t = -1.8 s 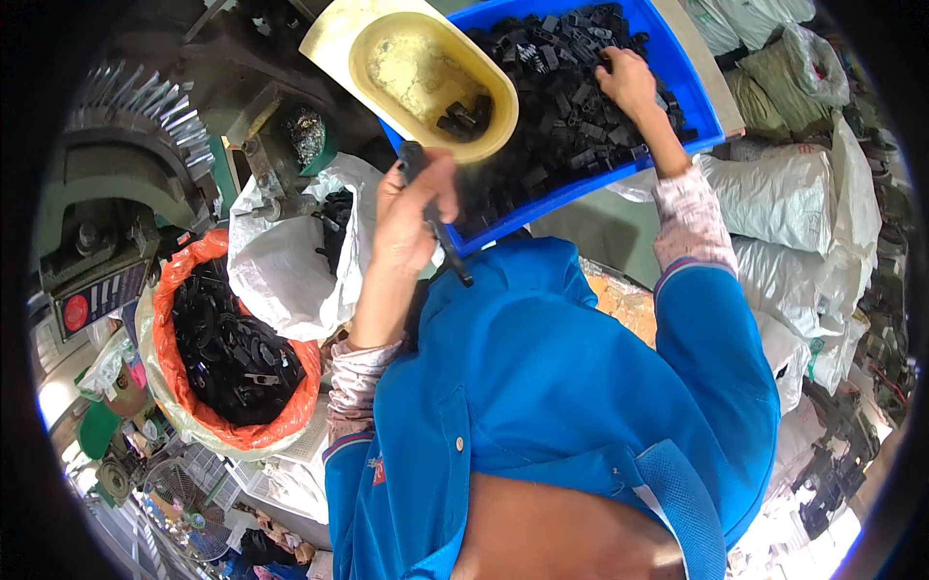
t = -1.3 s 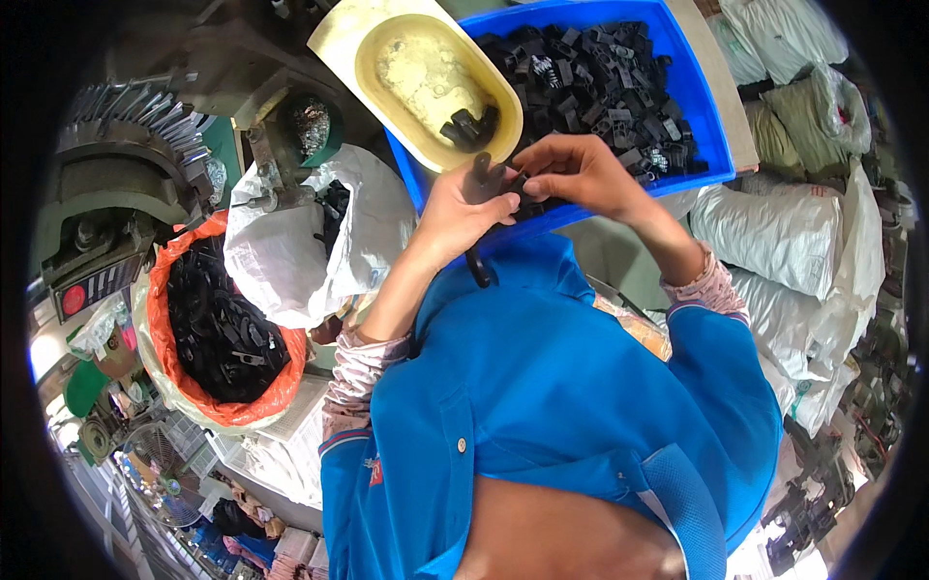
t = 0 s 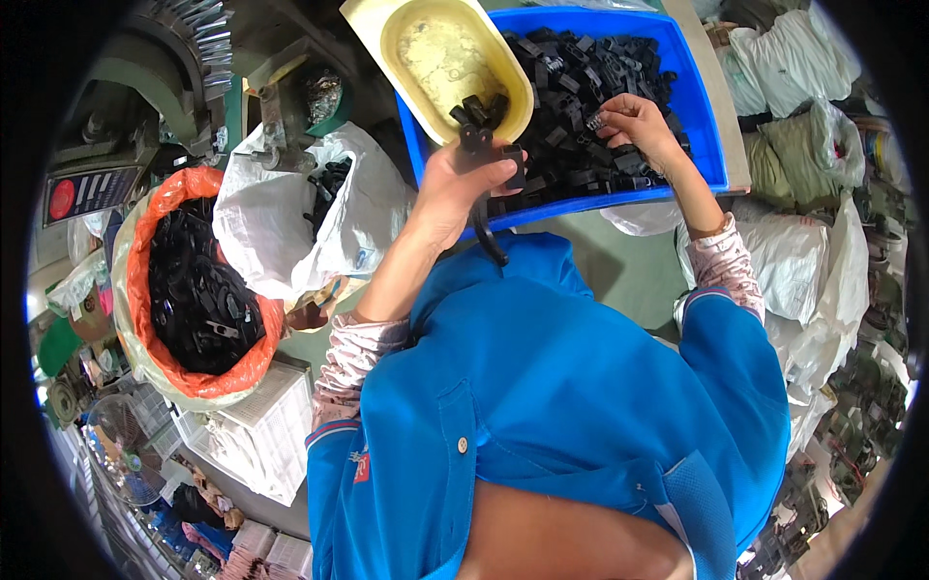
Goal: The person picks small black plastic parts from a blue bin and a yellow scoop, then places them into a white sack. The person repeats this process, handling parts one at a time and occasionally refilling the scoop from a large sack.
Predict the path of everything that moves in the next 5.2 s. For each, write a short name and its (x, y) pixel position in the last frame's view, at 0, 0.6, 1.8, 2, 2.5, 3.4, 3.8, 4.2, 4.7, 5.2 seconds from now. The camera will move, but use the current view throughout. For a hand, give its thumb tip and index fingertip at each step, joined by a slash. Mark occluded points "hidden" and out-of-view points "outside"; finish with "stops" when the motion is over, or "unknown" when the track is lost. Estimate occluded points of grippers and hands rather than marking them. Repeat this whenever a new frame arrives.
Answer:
curved black plastic handle: (478, 191) (539, 190) (486, 167) (436, 153) (393, 160) (399, 149) (423, 209) (447, 201) (459, 195) (459, 189)
black rectangular plastic sleeve: (511, 167) (568, 175) (513, 155) (466, 146) (447, 138) (462, 119) (491, 104) (481, 133) (480, 155) (473, 173)
small metal coil spring: (595, 122) (573, 151) (516, 139) (467, 135) (419, 139) (438, 126) (474, 122) (469, 155) hidden hidden
left hand: (508, 164)/(507, 144) (563, 165)/(567, 154) (531, 164)/(516, 138) (480, 151)/(462, 131) (420, 150)/(412, 144) (433, 135)/(425, 136) (445, 174)/(450, 148) (469, 188)/(472, 164) (483, 187)/(476, 166) (478, 202)/(452, 179)
right hand: (599, 116)/(598, 113) (585, 155)/(580, 147) (543, 149)/(527, 139) (496, 133)/(483, 115) (467, 133)/(454, 124) (481, 111)/(473, 108) (510, 89)/(490, 89) (495, 117)/(481, 113) (494, 144)/(487, 141) (486, 158)/(486, 167)

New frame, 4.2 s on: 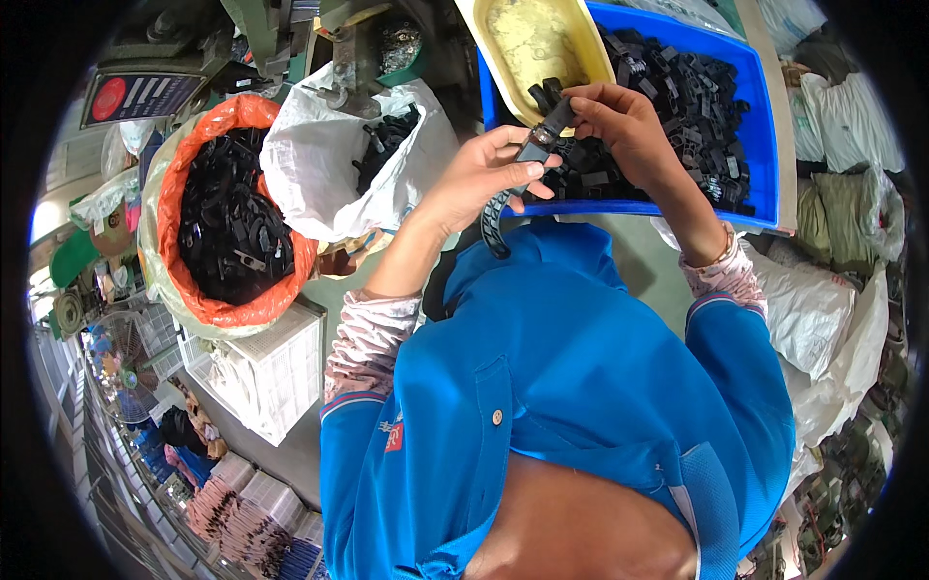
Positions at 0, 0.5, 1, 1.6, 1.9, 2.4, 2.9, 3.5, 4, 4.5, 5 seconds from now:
curved black plastic handle: (514, 174) (527, 171) (527, 166) (432, 146) (394, 130) (348, 144) (337, 134) (335, 98) (329, 97) (323, 103) (344, 164)
black rectangular plastic sleeve: (559, 116) (555, 137) (543, 153) hidden hidden hidden hidden hidden hidden hidden hidden
small black plastic end piece: hidden hidden hidden (550, 75) (474, 79) (370, 108) (348, 109) (353, 71) (351, 78) (347, 80) hidden
left hand: (540, 167)/(545, 144) (553, 169)/(548, 147) (543, 182)/(522, 154) (444, 152)/(421, 156) (403, 145)/(381, 153) (353, 157)/(330, 166) (333, 150)/(312, 158) (324, 111)/(320, 97) (322, 117)/(316, 106) (320, 118)/(311, 107) (314, 198)/(302, 180)
right hand: (577, 103)/(563, 97) (572, 129)/(564, 125) (560, 142)/(557, 150) (553, 81)/(559, 69) (479, 90)/(483, 75) (385, 108)/(378, 89) (360, 115)/(345, 99) (367, 82)/(362, 66) (394, 60)/(394, 48) (442, 54)/(433, 41) (434, 36)/(435, 29)

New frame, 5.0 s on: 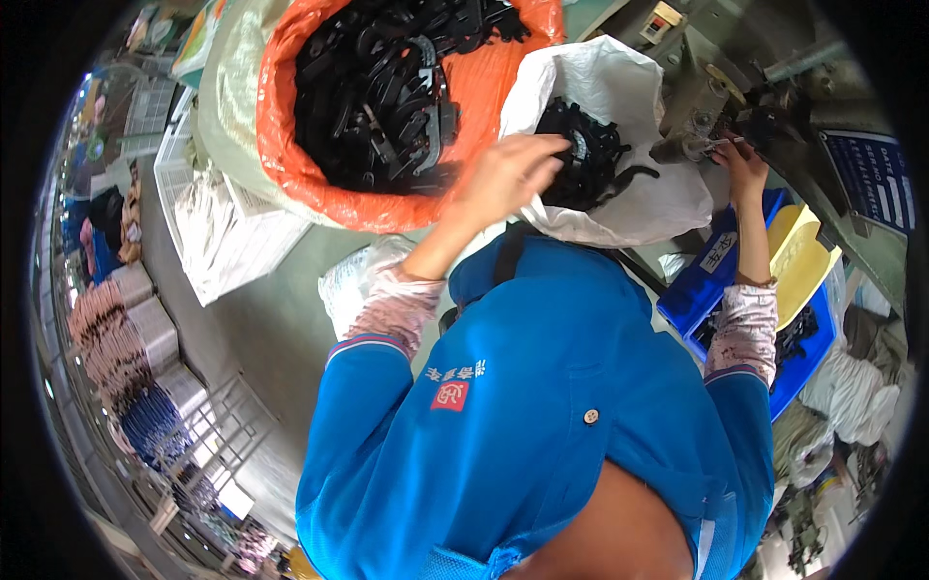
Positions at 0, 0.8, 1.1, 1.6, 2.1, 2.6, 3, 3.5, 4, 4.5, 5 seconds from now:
curved black plastic handle: hidden (328, 79) (511, 103) (679, 308) (719, 320) (706, 340) (722, 322) (720, 294) (707, 269) (699, 247) (685, 246)
black rectangular plastic sleeve: hidden hidden hidden hidden hidden (716, 356) (735, 335) (734, 307) (732, 282) (729, 270) (733, 268)
small metal coil spring: hidden hidden hidden hidden hidden hidden hidden (750, 317) (737, 272) (720, 258) (722, 262)
left hand: (551, 164)/(558, 138) (300, 121)/(292, 111) (454, 135)/(456, 118) (658, 311)/(690, 286) (729, 341)/(730, 326) (719, 358)/(721, 347) (728, 345)/(738, 325) (727, 323)/(731, 305) (731, 291)/(732, 268) (716, 268)/(712, 258) (708, 258)/(710, 237)
right hand: (724, 139)/(725, 130) (723, 132)/(716, 125) (701, 147)/(704, 133) (693, 331)/(709, 307) (743, 328)/(750, 317) (748, 348)/(754, 339) (747, 328)/(750, 322) (752, 326)/(758, 321) (739, 298)/(739, 275) (740, 285)/(736, 263) (749, 277)/(739, 255)

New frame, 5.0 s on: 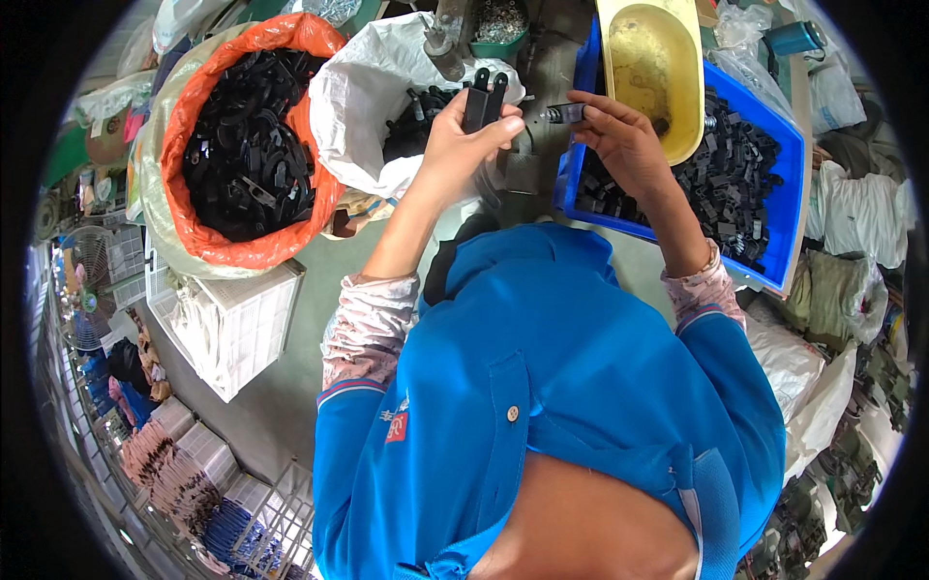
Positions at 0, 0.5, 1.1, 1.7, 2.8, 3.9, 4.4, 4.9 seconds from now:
curved black plastic handle: (480, 123) (515, 180) (529, 181) (540, 155) (474, 99) (416, 45) (420, 46) (402, 49)
black rectangular plastic sleeve: (569, 113) (572, 119) (562, 142) (553, 147) hidden hidden hidden hidden
small metal coil spring: (552, 115) (556, 137) hidden hidden hidden hidden hidden hidden
small black plastic end piece: hidden hidden hidden hidden (576, 80) (455, 33) (463, 33) (453, 31)
left hand: (508, 117)/(509, 100) (535, 163)/(547, 147) (543, 165)/(554, 149) (561, 168)/(549, 142) (489, 116)/(460, 121) (414, 59)/(419, 32) (409, 58)/(409, 44) (412, 58)/(410, 45)
right hand: (591, 108)/(570, 98) (594, 108)/(579, 102) (577, 122)/(568, 114) (571, 151)/(572, 152) (604, 75)/(587, 60) (463, 48)/(459, 26) (482, 42)/(479, 32) (527, 43)/(521, 30)

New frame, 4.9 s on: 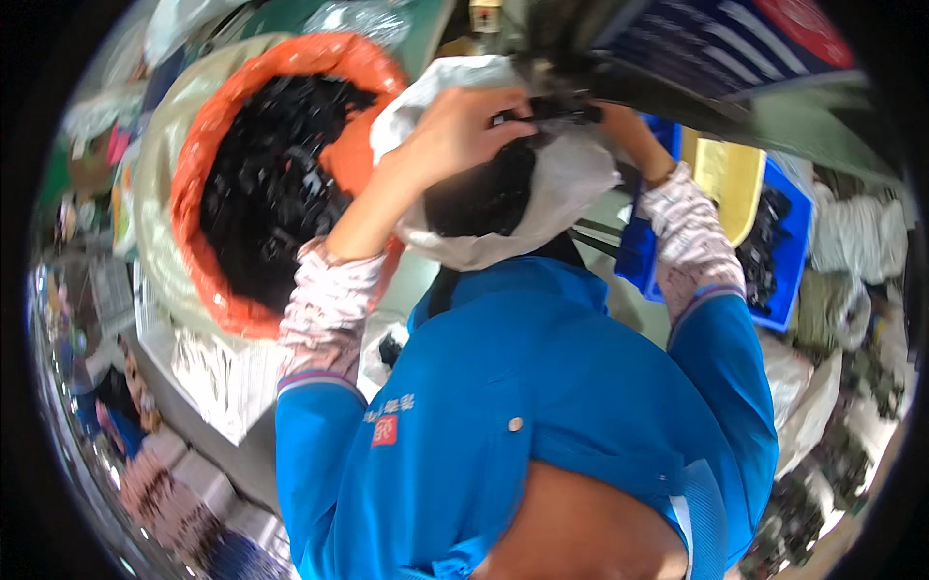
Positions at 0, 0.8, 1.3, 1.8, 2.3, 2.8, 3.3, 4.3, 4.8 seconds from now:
curved black plastic handle: hidden (279, 251) (193, 263) (368, 200) (601, 233) (703, 284) (715, 277) (738, 262) (708, 248)
black rectangular plastic sleeve: hidden hidden hidden hidden hidden hidden hidden (752, 269) (725, 248)
small metal coil spring: hidden hidden hidden hidden hidden hidden (779, 320) (759, 265) (724, 242)
left hand: (527, 131)/(524, 114) (281, 256)/(260, 239) (202, 238)/(188, 247) (404, 183)/(397, 183) (640, 228)/(637, 224) (731, 282)/(727, 273) (739, 270)/(742, 272) (750, 278)/(765, 256) (728, 250)/(726, 243)
right hand: (589, 99)/(582, 83) (578, 87)/(577, 75) (581, 97)/(566, 88) (549, 95)/(548, 96) (742, 251)/(740, 244) (712, 255)/(710, 249) (783, 324)/(782, 315) (764, 272)/(765, 264) (737, 260)/(728, 242)

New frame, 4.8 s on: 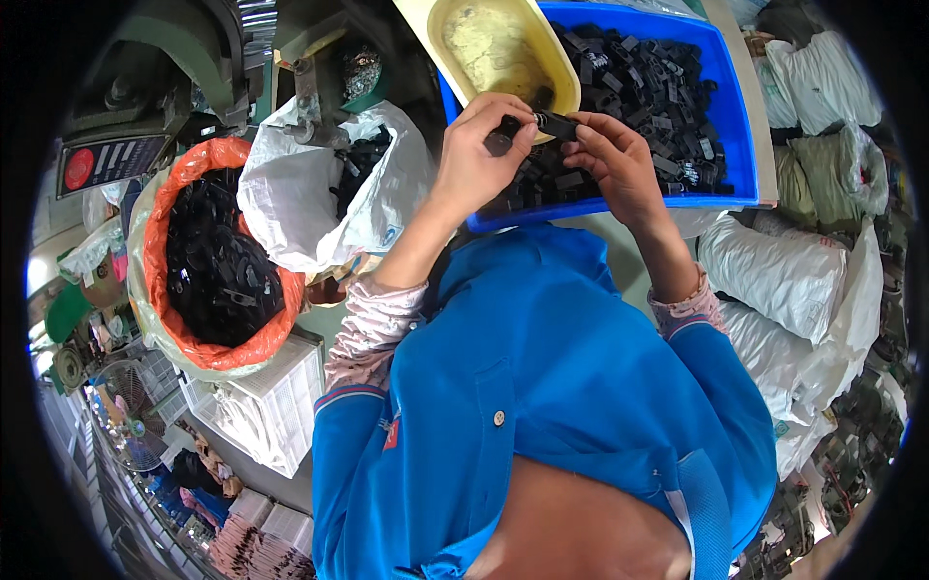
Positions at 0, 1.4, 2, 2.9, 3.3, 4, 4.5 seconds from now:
curved black plastic handle: (501, 139) (516, 157) (513, 184) (526, 183) (524, 158) (414, 165) (355, 166)
black rectangular plastic sleeve: (559, 126) (615, 110) (572, 117) (551, 146) (540, 153) hidden hidden
small metal coil spring: (539, 120) (591, 113) (554, 134) hidden hidden hidden hidden
small black plastic end piece: (543, 97) (543, 97) (543, 97) (543, 97) (543, 97) (493, 93) (382, 126)
left hand: (535, 127)/(529, 120) (552, 151)/(546, 114) (534, 165)/(541, 141) (548, 163)/(551, 147) (532, 166)/(516, 152) (432, 172)/(412, 184) (371, 178)/(351, 190)
right hand: (580, 130)/(566, 118) (637, 110)/(615, 96) (594, 106)/(576, 99) (566, 130)/(558, 127) (557, 151)/(552, 145) (509, 102)/(492, 90) (400, 127)/(383, 111)

